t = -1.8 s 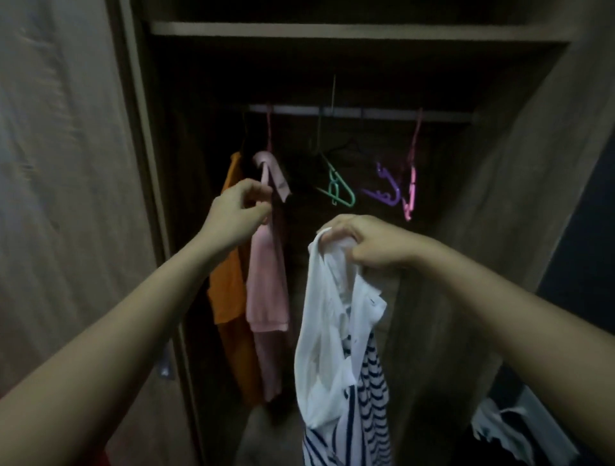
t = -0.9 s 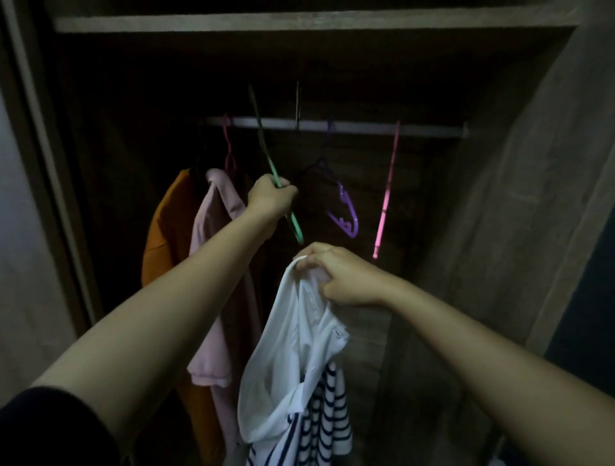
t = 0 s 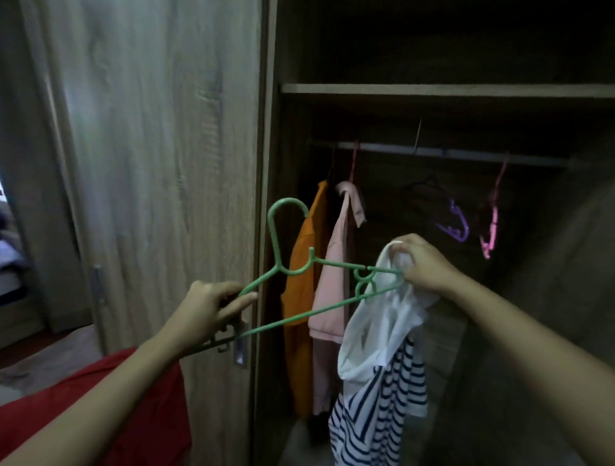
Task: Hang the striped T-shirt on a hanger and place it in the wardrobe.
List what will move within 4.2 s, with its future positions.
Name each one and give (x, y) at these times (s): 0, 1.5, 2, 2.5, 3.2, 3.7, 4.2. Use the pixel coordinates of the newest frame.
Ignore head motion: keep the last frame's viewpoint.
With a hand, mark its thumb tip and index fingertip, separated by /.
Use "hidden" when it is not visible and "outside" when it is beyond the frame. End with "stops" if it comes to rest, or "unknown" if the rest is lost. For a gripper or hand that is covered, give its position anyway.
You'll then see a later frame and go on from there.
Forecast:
white and navy striped shirt: (380, 375) (392, 419) (393, 416) (376, 393) (357, 375) (352, 369) (323, 375)
green hanger: (293, 283) (405, 309) (388, 308) (403, 278) (392, 247) (371, 243) (356, 246)
left hand: (263, 295)/(253, 310) (287, 347)/(317, 325) (300, 307)/(312, 290) (351, 292)/(341, 267) (327, 258)/(330, 233) (288, 267)/(287, 260) (285, 275)/(264, 280)
right hand: (399, 272)/(381, 254) (443, 272)/(458, 298) (418, 281)/(436, 304) (438, 251)/(434, 265) (465, 260)/(471, 275) (440, 253)/(444, 264) (401, 251)/(410, 244)

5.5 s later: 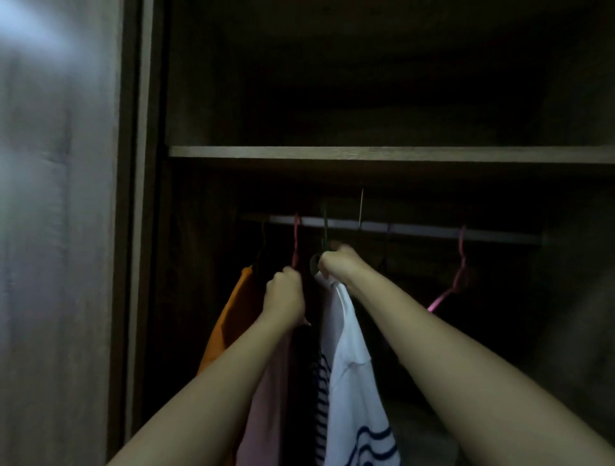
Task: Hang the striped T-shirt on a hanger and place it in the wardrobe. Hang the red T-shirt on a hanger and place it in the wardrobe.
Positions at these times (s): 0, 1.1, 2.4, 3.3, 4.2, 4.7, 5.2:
white and navy striped shirt: (351, 394) outside stops
left hand: (312, 320)/(288, 284) (78, 382)/(95, 342) outside outside unknown
right hand: (325, 270)/(322, 246) (167, 350)/(162, 299) outside outside outside/(123, 452) outside outside

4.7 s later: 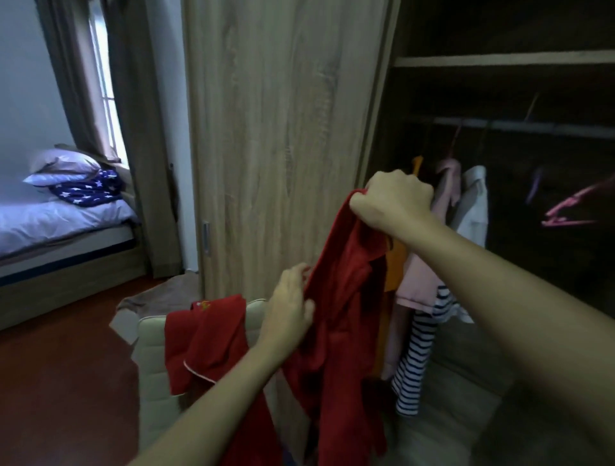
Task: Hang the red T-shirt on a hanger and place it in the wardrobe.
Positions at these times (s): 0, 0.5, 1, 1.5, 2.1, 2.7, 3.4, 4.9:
red shirt with yellow collar trim: (341, 327) (341, 346) (340, 357) (425, 360) (608, 362) outside (568, 341) (537, 369)
purple hanger: (534, 183) (534, 183) (534, 183) (534, 183) (534, 183) (536, 169) (494, 192) (465, 252)
left hand: (303, 304)/(304, 270) (270, 255)/(291, 259) (281, 242)/(290, 244) (363, 257)/(372, 267) (543, 202)/(537, 196) (533, 180)/(519, 182) (465, 207)/(446, 215) (450, 347)/(447, 330)
right hand: (368, 194)/(379, 191) (460, 265)/(432, 269) (458, 294)/(430, 289) (536, 291)/(492, 274) outside/(569, 253) outside/(601, 233) (592, 266)/(562, 244) (491, 218)/(487, 217)

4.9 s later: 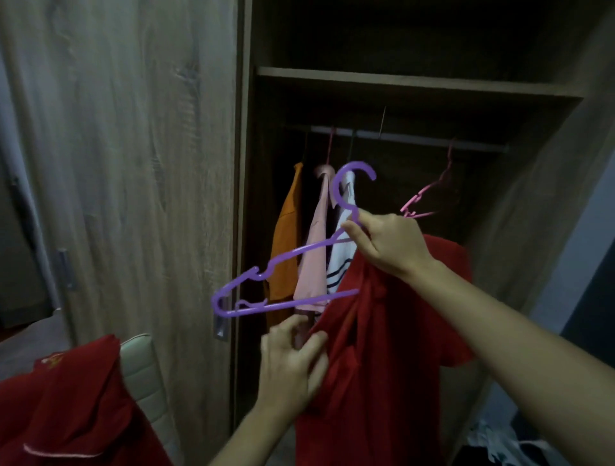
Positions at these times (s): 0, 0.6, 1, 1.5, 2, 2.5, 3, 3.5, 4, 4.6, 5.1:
red shirt with yellow collar trim: (380, 360) (357, 374) (349, 359) (317, 350) (310, 338) (315, 341) (315, 350) (314, 345) (306, 350) (365, 301) (390, 266)
purple hanger: (332, 255) (382, 289) (372, 260) (330, 237) (325, 222) (325, 230) (335, 237) (338, 227) (341, 241) (386, 219) (402, 195)
pink hanger: (430, 194) (430, 194) (430, 194) (430, 194) (430, 194) (430, 194) (430, 194) (430, 194) (430, 194) (430, 194) (420, 182)
left hand: (327, 349)/(324, 332) (283, 327)/(293, 292) (316, 271)/(308, 240) (263, 241)/(262, 234) (243, 231)/(253, 206) (258, 244)/(271, 220) (270, 250)/(276, 227) (261, 237)/(270, 221) (282, 249)/(273, 247) (373, 236)/(360, 244) (395, 212)/(383, 223)
right hand: (344, 222)/(347, 219) (394, 263)/(393, 263) (374, 241)/(392, 257) (401, 229)/(387, 233) (401, 231)/(393, 234) (383, 241)/(382, 230) (390, 243)/(384, 244) (389, 237)/(385, 230) (387, 242)/(382, 246) (413, 199)/(429, 196) (405, 177)/(430, 190)

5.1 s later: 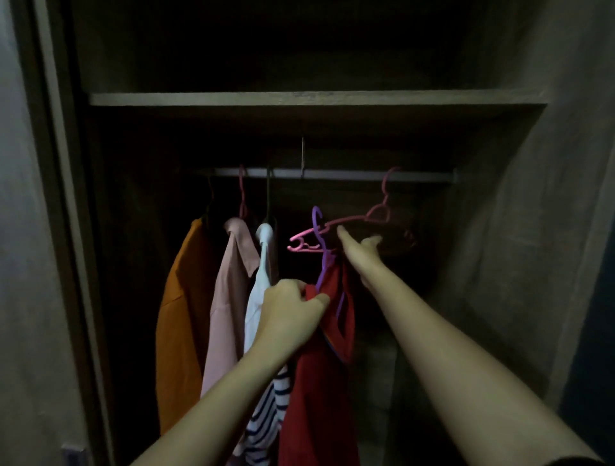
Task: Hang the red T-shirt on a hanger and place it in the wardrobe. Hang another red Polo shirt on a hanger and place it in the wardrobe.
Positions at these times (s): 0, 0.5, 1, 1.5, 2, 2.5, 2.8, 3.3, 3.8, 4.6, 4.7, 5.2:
red shirt with yellow collar trim: (322, 384) (301, 374) (320, 394) (325, 420) (333, 348) (338, 341) (295, 370) stops
purple hanger: (327, 264) (305, 273) (331, 296) (320, 301) (332, 208) (322, 208) (317, 202) stops
pink hanger: (360, 231) (357, 228) (370, 240) (391, 254) (407, 252) (402, 225) (409, 259) stops
left hand: (320, 290)/(305, 309) (302, 305)/(286, 324) (322, 328)/(310, 342) (312, 335)/(295, 353) (338, 225)/(332, 232) (338, 226)/(328, 234) (291, 255)/(269, 226) (267, 292)/(248, 259) (5, 454)/outside outside outside outside
right hand: (338, 228)/(374, 238) (338, 217)/(333, 210) (358, 226)/(355, 219) (389, 238)/(377, 236) (405, 249)/(400, 234) (392, 248)/(397, 219) (313, 294)/(334, 258) (292, 305)/(321, 261) (66, 442)/(93, 380) outside outside outside

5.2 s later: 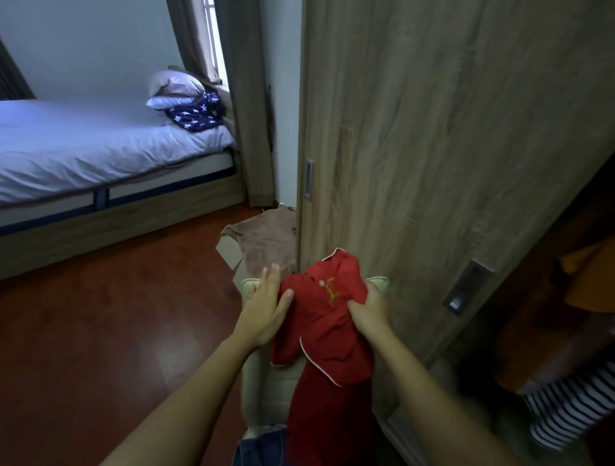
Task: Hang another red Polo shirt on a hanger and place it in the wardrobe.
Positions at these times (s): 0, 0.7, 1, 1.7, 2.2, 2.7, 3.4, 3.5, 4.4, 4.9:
red polo with white trim: (327, 346) (524, 372) (560, 393) (445, 419) (529, 440) outside outside outside hidden hidden
left hand: (288, 284)/(272, 261) (425, 294)/(428, 229) (458, 246)/(468, 231) (519, 278)/(499, 264) (479, 358)/(472, 327) (530, 267)/(547, 263) (603, 300)/outside outside unknown
right hand: (353, 297)/(356, 283) (587, 293)/(590, 291) outside (546, 269)/(528, 258) outside outside outside outside unknown

